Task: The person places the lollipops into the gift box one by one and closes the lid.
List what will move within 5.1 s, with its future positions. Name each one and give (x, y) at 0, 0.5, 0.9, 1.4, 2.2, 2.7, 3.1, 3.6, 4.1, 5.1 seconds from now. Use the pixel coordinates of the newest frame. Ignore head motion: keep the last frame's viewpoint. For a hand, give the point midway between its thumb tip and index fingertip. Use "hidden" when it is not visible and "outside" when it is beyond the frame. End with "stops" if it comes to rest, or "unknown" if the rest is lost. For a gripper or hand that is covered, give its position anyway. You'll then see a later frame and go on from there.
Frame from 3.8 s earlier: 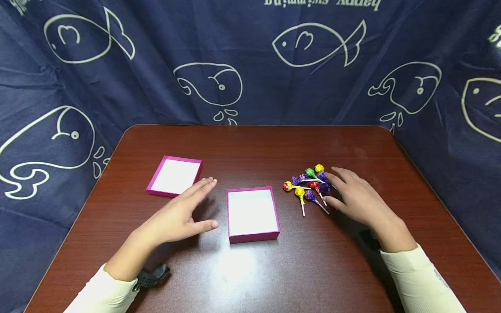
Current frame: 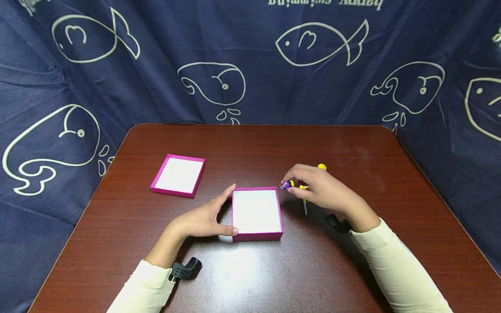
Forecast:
purple lollipop: (287, 186) (272, 192) (260, 203) (251, 207) (243, 220) (241, 223) (241, 229) stops
right hand: (291, 188) (277, 196) (264, 206) (255, 209) (248, 220) (247, 222) (246, 228) (245, 230) (250, 208) (283, 175)

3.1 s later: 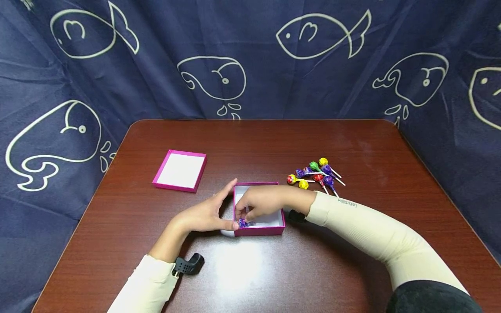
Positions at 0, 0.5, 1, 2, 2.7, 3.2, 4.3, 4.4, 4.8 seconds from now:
red and yellow lollipop: (293, 179) (293, 179) (293, 179) (293, 179) (293, 179) (292, 180) (281, 169) stops
right hand: (248, 222) (248, 224) (252, 203) (284, 170) (292, 174) (295, 179) (286, 170) (285, 168) (282, 169)

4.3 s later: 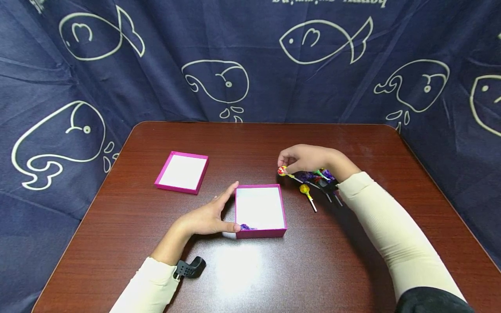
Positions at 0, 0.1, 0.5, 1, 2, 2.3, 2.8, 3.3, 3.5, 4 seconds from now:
red and yellow lollipop: (283, 171) (283, 169) (280, 171) (272, 179) (252, 208) (253, 218) (252, 222) stops
right hand: (288, 173) (287, 170) (283, 171) (276, 180) (257, 210) (258, 220) (258, 223) stops

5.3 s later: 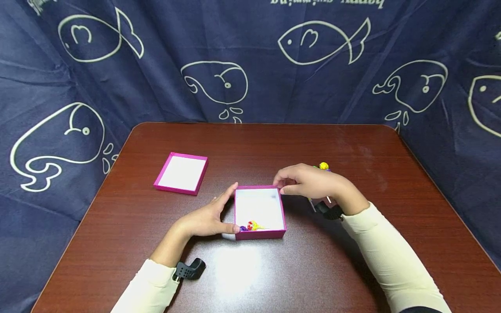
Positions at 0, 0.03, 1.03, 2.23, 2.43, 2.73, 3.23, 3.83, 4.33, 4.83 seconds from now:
yellow lollipop: (303, 189) (303, 189) (303, 189) (304, 188) (304, 188) (300, 189) (299, 189) (297, 188) (293, 186) (286, 184)
right hand: (283, 192) (284, 191) (309, 192) (310, 188) (310, 188) (309, 187) (305, 190) (303, 189) (298, 188) (292, 186)

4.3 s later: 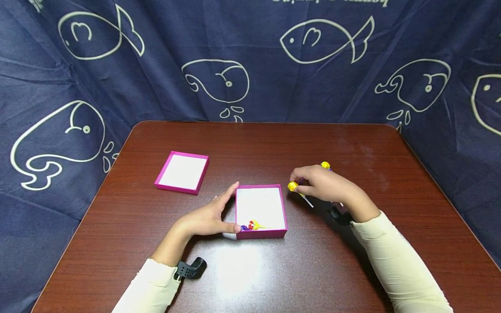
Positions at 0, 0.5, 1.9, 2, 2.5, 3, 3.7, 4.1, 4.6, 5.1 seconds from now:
yellow lollipop: (294, 187) (287, 185) (251, 201) (248, 205) (246, 212) (244, 218) stops
right hand: (299, 188) (293, 186) (256, 203) (254, 206) (253, 213) (252, 218) (252, 219) (252, 219) stops

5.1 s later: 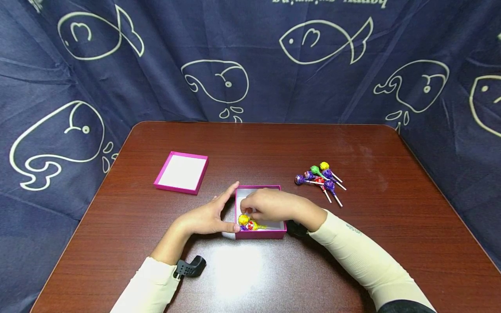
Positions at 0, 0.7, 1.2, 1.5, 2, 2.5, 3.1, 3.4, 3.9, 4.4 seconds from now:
purple lollipop: (300, 180) (300, 180) (300, 180) (300, 180) (300, 180) (300, 180) (299, 179) (298, 178) (290, 180) (275, 188)
right hand: (255, 217) (253, 214) (263, 195) (283, 178) (303, 172) (305, 180) (304, 180) (302, 179) (294, 183) (279, 192)

